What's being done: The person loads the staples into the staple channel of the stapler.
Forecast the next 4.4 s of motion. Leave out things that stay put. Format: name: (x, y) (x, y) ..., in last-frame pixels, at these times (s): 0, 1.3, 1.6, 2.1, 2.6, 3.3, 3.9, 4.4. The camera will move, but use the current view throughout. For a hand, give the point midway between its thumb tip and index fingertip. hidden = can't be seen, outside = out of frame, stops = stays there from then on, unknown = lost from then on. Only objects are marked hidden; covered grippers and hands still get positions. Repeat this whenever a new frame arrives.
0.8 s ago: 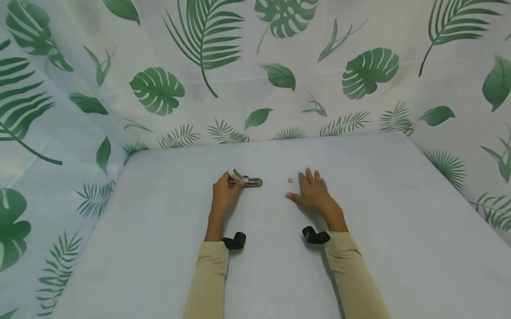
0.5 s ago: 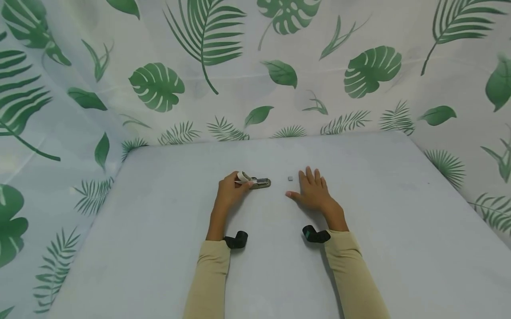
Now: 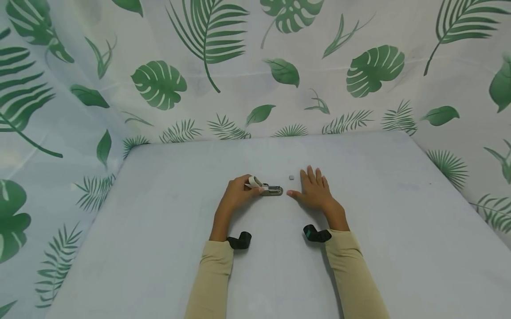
small strip of staples: (291, 177) (291, 177) (291, 177) (291, 177) (294, 177) (296, 175) (292, 175) (277, 186)
right hand: (304, 181) (300, 178) (300, 178) (301, 178) (303, 174) (305, 174) (301, 177) (287, 186)

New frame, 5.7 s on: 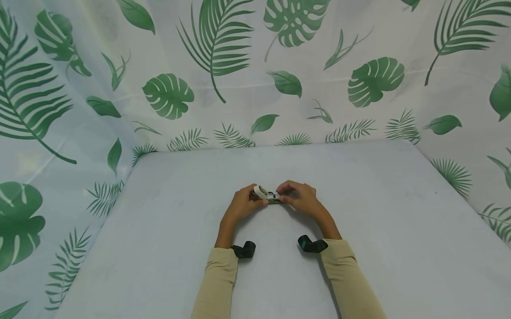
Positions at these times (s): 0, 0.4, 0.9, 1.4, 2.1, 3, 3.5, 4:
small white and metal stapler: (268, 196) (269, 196) (270, 196) (269, 197) (271, 196) (278, 196) stops
left hand: (274, 197) (275, 197) (276, 198) (276, 197) (276, 195) (286, 194) (287, 193) (280, 193)

